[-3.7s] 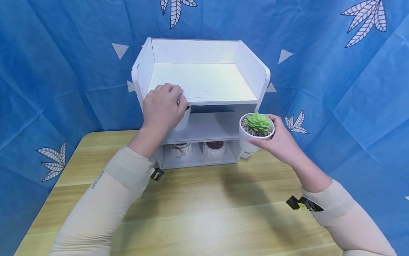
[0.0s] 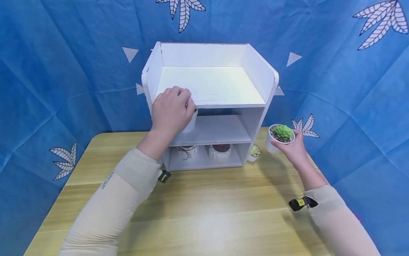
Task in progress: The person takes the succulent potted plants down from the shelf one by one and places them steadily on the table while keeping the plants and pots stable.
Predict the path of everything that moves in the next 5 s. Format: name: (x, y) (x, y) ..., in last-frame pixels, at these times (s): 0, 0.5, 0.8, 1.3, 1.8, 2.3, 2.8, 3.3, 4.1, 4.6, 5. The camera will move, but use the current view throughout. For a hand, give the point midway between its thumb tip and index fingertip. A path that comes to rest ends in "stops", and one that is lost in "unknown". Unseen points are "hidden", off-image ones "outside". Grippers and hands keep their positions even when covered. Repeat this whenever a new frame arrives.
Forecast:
bright green succulent in round white pot: (279, 138) (277, 141) (275, 143) (273, 145) (272, 148) stops
right hand: (281, 135) (279, 138) (277, 140) (275, 142) (274, 145) (272, 146) (273, 147) (272, 147) (272, 148) (275, 149) (278, 147)

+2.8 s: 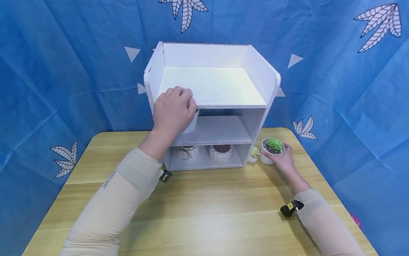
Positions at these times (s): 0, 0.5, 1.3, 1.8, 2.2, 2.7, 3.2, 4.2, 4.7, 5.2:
right hand: (273, 147) (272, 148) (273, 148) (275, 149) (278, 148) (279, 146) (279, 145) (276, 143) (274, 139) (273, 134)

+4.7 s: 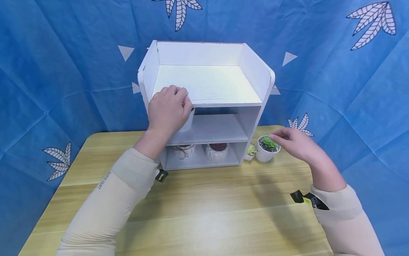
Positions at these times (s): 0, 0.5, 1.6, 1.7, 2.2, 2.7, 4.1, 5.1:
right hand: (269, 136) (267, 131) (257, 117) (256, 116) (249, 107) (243, 99) (227, 93) (225, 95)

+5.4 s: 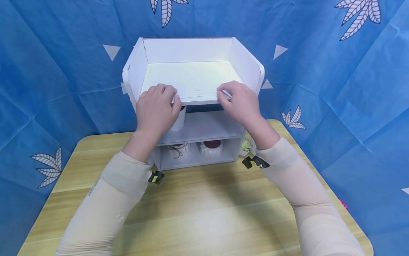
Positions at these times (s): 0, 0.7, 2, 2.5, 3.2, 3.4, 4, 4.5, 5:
left hand: (173, 93) (173, 92) (172, 93) (171, 96) (170, 106) (169, 109) (170, 119) stops

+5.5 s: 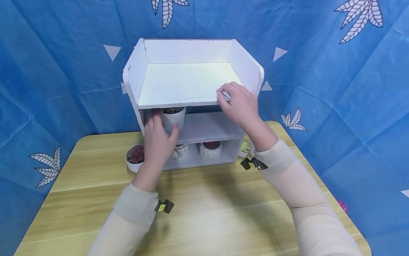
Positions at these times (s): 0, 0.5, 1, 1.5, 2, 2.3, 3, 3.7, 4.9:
pale yellow-green succulent in round white pot: (173, 117) (172, 117) (172, 116) (172, 116) (172, 116) (171, 116) (172, 118) (172, 122) (171, 132)
left hand: (165, 118) (165, 111) (165, 108) (166, 106) (166, 106) (167, 106) (166, 109) (167, 116) (164, 128)

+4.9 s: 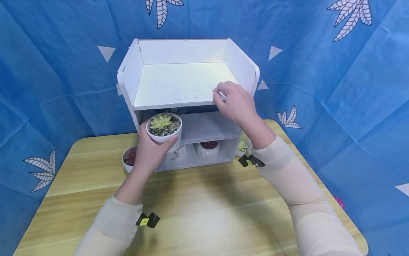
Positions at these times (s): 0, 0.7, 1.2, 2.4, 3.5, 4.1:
pale yellow-green succulent in round white pot: (165, 131) (159, 139) (150, 142) (124, 145) (104, 148) (100, 150)
left hand: (159, 127) (153, 134) (145, 137) (119, 141) (97, 143) (92, 147)

